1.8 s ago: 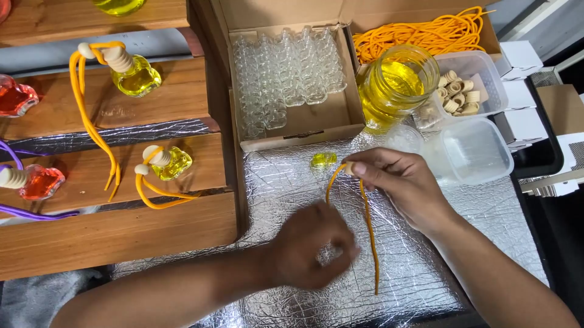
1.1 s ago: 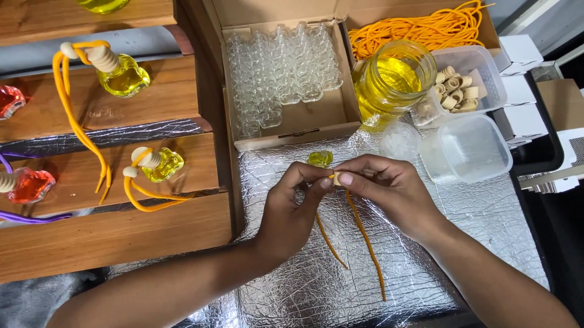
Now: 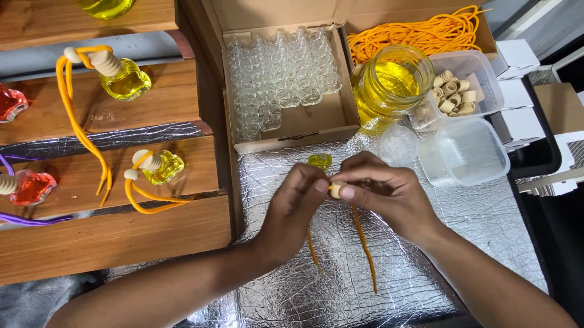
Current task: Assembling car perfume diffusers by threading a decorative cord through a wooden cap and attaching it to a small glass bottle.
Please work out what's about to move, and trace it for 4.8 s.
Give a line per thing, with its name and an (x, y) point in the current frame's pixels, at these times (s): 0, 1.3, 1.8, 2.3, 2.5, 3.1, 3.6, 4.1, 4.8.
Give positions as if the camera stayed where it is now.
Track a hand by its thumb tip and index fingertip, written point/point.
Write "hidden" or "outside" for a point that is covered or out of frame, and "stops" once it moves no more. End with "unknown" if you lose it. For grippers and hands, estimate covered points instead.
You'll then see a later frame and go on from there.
wooden bottle cap: (337, 190) (347, 179) (360, 164) (371, 157) (365, 160) (345, 178) (342, 180) (343, 179) (336, 198)
orange cord: (354, 211) (348, 198) (365, 188) (374, 185) (370, 189) (356, 201) (353, 203) (354, 203) (347, 219)
left hand: (317, 183)/(327, 180) (343, 205)/(365, 213) (361, 229)/(369, 237) (364, 267)/(355, 276) (363, 275)/(350, 283) (328, 183)/(339, 181) (330, 187)/(333, 178) (328, 187)/(335, 176) (325, 192)/(318, 193)
right hand: (342, 191)/(332, 176) (353, 182)/(340, 168) (366, 165)/(357, 153) (381, 159)/(369, 148) (373, 162)/(362, 150) (352, 181)/(341, 173) (346, 178)/(336, 175) (347, 177)/(338, 174) (337, 197)/(322, 191)

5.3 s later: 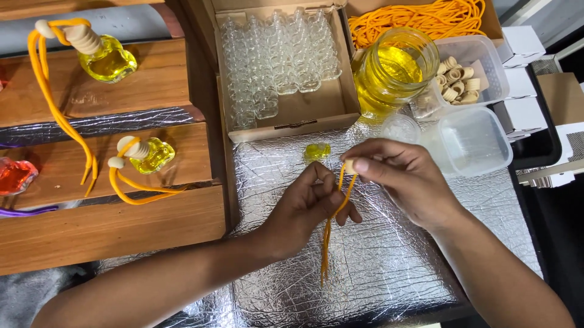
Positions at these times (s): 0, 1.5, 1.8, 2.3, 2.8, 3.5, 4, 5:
wooden bottle cap: (351, 167) (352, 162) (344, 169) (344, 167) (344, 160) (351, 149) (350, 147) (361, 159)
orange cord: (349, 190) (347, 188) (335, 180) (348, 186) (358, 189) (365, 185) (366, 183) (377, 182)
left hand: (340, 195)/(331, 195) (352, 220)/(351, 239) (337, 190)/(347, 185) (342, 198)/(354, 203) (362, 260)/(355, 279) (363, 291)/(357, 305) (366, 294)/(359, 308) (335, 193)/(339, 168)
right hand: (358, 165)/(344, 155) (360, 165)/(349, 154) (352, 172)/(343, 162) (349, 172)/(342, 157) (349, 162)/(341, 154) (357, 151)/(351, 142) (356, 149)/(350, 142) (369, 159)/(353, 149)

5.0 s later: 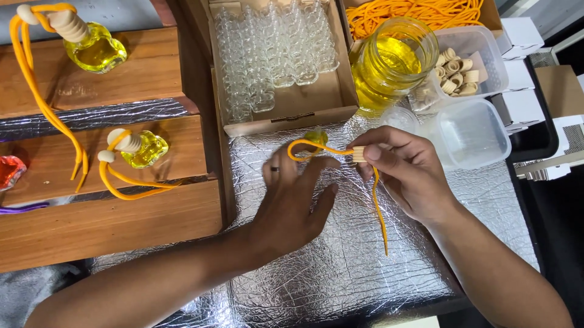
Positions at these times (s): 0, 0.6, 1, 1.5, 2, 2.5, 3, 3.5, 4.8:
wooden bottle cap: (359, 154) (347, 159) (341, 153) (344, 149) (338, 156) (337, 158) (343, 152) (335, 161) (339, 163)
orange cord: (375, 177) (369, 183) (367, 182) (370, 185) (370, 193) (318, 159) (321, 154) (317, 162) (318, 160)
small glass bottle of yellow perfume: (315, 140) (314, 138) (325, 156) (329, 166) (332, 174) (325, 170) (330, 165) (326, 176) (326, 177)
left hand: (332, 188)/(337, 163) (329, 180)/(331, 149) (334, 176)/(335, 169) (339, 181)/(315, 170) (343, 187)/(334, 166) (331, 170)/(328, 160) (321, 170)/(323, 152) (338, 180)/(323, 168) (328, 179)/(325, 165)
right hand: (367, 154)/(351, 143) (354, 157)/(341, 146) (348, 156)/(340, 142) (347, 156)/(345, 140) (341, 160)/(335, 143) (340, 163)/(336, 143) (343, 161)/(343, 142) (336, 167)/(335, 151) (341, 165)/(338, 148)

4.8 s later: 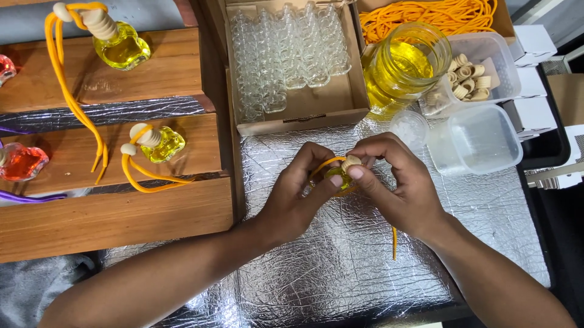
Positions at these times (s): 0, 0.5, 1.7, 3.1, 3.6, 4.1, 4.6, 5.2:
orange cord: (330, 161) (331, 161) (330, 166) (334, 173) (341, 166) (338, 170) stops
left hand: (340, 179)/(337, 166) (359, 191)/(340, 154) (366, 201)/(340, 166) (350, 192)/(352, 184) (351, 182)/(360, 176) (352, 191)/(350, 177) (352, 192)/(358, 172) (349, 192)/(360, 171)
right hand: (353, 167)/(350, 150) (349, 168)/(350, 154) (349, 176)/(348, 161) (347, 178)/(346, 162) (362, 167)/(355, 152) (359, 170)/(353, 153) (357, 171)/(345, 156) (353, 177)/(342, 158)

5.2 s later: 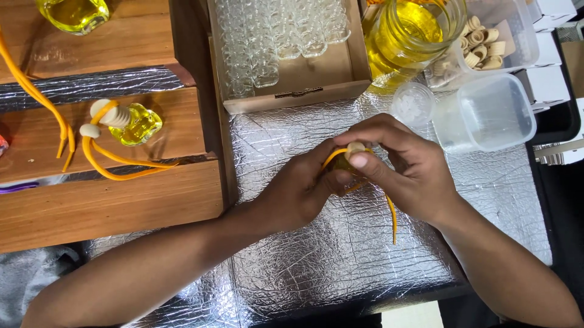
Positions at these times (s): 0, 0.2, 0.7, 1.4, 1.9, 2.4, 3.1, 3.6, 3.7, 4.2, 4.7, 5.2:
wooden bottle cap: (355, 149) (355, 150) (352, 158) (360, 133) (360, 134) (350, 141) stops
orange cord: (336, 153) (335, 156) (333, 165) (339, 131) (338, 131) (331, 137) (373, 150) (374, 146) (374, 144) (371, 150) (348, 155) (343, 155)
small glass bottle of yellow perfume: (345, 165) (344, 167) (346, 175) (348, 144) (348, 143) (341, 149) stops
left hand: (348, 175)/(360, 151) (350, 176)/(357, 149) (356, 184)/(345, 168) (347, 189)/(367, 172) (331, 180)/(345, 177) (339, 178)/(359, 181) (333, 151)/(333, 147) (334, 152)/(340, 147) (332, 152)/(332, 153) (334, 153)/(335, 140) (333, 155)/(336, 150) (339, 161)/(342, 156)
right hand: (353, 159)/(341, 138) (352, 159)/(338, 143) (348, 168)/(338, 150) (355, 138)/(354, 120) (355, 140)/(354, 121) (344, 149)/(344, 131) (361, 213)/(386, 217) (369, 224)/(358, 213) (362, 211)/(351, 197) (341, 211)/(351, 207) (355, 169)/(361, 162) (346, 172)/(349, 170)

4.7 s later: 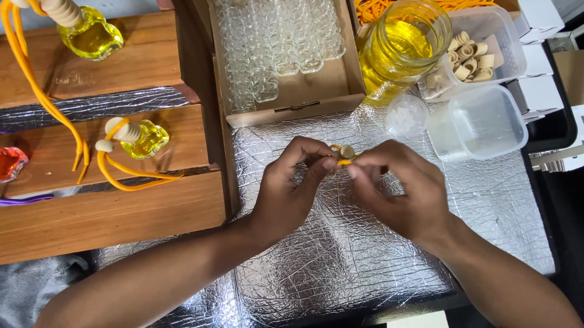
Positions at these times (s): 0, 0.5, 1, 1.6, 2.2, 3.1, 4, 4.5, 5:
orange cord: (345, 162) (340, 163) (348, 160) (354, 157) (355, 157) (343, 161) (353, 154) stops
left hand: (330, 162)/(333, 158) (335, 168)/(339, 163) (338, 172)/(345, 156) (344, 175)/(347, 164) (338, 166)/(341, 168) (337, 172)/(340, 159) (336, 172)/(344, 171) (348, 181)/(354, 175) (347, 179)/(351, 171)
right hand: (352, 176)/(356, 169) (343, 179)/(346, 177) (345, 176)/(352, 175) (345, 179)/(355, 181) (341, 183)/(349, 170) (350, 177)/(349, 165) (354, 175)/(357, 163) (355, 173)/(359, 165) (355, 175)/(353, 165)

